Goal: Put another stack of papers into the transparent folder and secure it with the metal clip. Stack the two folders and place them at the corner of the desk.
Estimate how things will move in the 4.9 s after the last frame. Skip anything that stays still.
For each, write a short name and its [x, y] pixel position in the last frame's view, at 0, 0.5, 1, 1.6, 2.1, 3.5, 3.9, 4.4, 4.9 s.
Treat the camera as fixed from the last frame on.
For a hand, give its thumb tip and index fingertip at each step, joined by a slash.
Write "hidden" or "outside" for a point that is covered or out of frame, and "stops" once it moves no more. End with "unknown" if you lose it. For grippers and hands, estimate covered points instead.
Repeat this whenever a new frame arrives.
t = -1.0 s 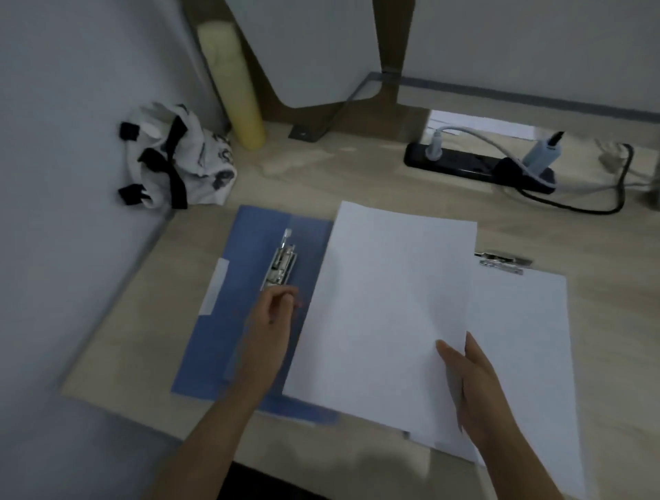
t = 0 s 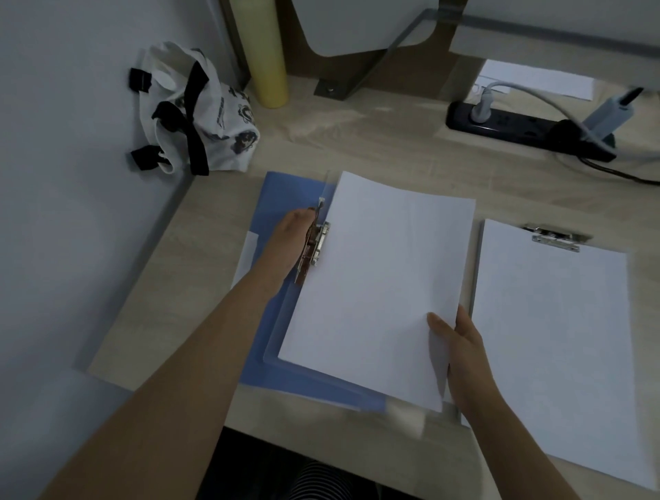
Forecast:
transparent folder with metal clips: [490, 325] [493, 328] [492, 330] [488, 325] [497, 319] [555, 335] stops
blue folder: [276, 299] [276, 299] [276, 299] [276, 299] [276, 299] [276, 299] [276, 299] [317, 299] [513, 297]
left hand: [312, 211]/[316, 225] [311, 235]/[318, 247] [309, 247]/[314, 268] [309, 277]/[305, 281] [299, 280]/[305, 281] [456, 320]/[465, 301] [264, 281]/[222, 261] [261, 268]/[255, 285] [386, 261]/[380, 270]
right hand: [429, 316]/[429, 294] [428, 317]/[428, 299] [429, 316]/[429, 297] [429, 318]/[429, 301] [429, 323]/[452, 292] [614, 347]/[607, 317] [407, 310]/[408, 291] [390, 296]/[382, 302] [556, 285]/[551, 269]

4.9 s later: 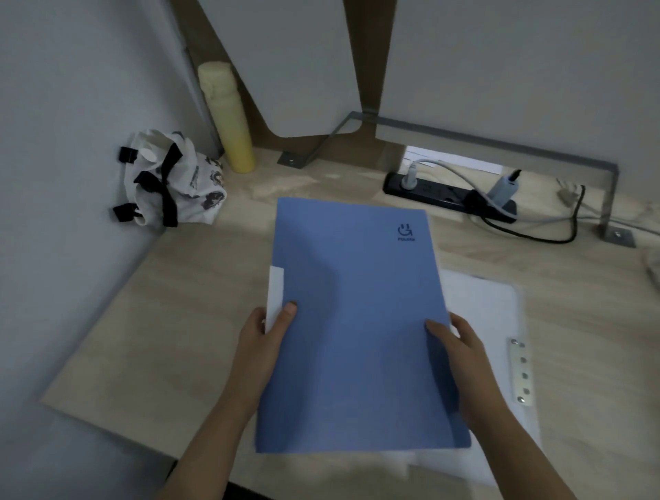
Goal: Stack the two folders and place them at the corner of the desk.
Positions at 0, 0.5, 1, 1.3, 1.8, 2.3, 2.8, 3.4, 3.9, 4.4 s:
transparent folder with metal clips: [490, 345] [446, 361] [406, 375] [492, 271] [576, 305] [548, 272] hidden hidden hidden hidden
blue folder: [359, 325] [447, 357] [454, 362] [495, 329] [479, 345] [473, 330] [368, 292] [301, 262] [303, 247] [304, 238]
left hand: [293, 300]/[294, 307] [417, 332]/[396, 344] [439, 331]/[410, 331] [497, 338]/[468, 324] [468, 392]/[412, 323] [422, 373]/[399, 328] [314, 279]/[304, 277] [246, 222]/[244, 229] [250, 212]/[233, 205] [250, 289]/[238, 217]
right hand: [426, 320]/[429, 308] [521, 374]/[519, 375] [527, 367]/[527, 372] [596, 352]/[549, 331] [577, 388]/[612, 345] [554, 379]/[572, 332] [420, 314]/[427, 293] [327, 253]/[340, 269] [335, 235]/[358, 246] [298, 295]/[333, 246]

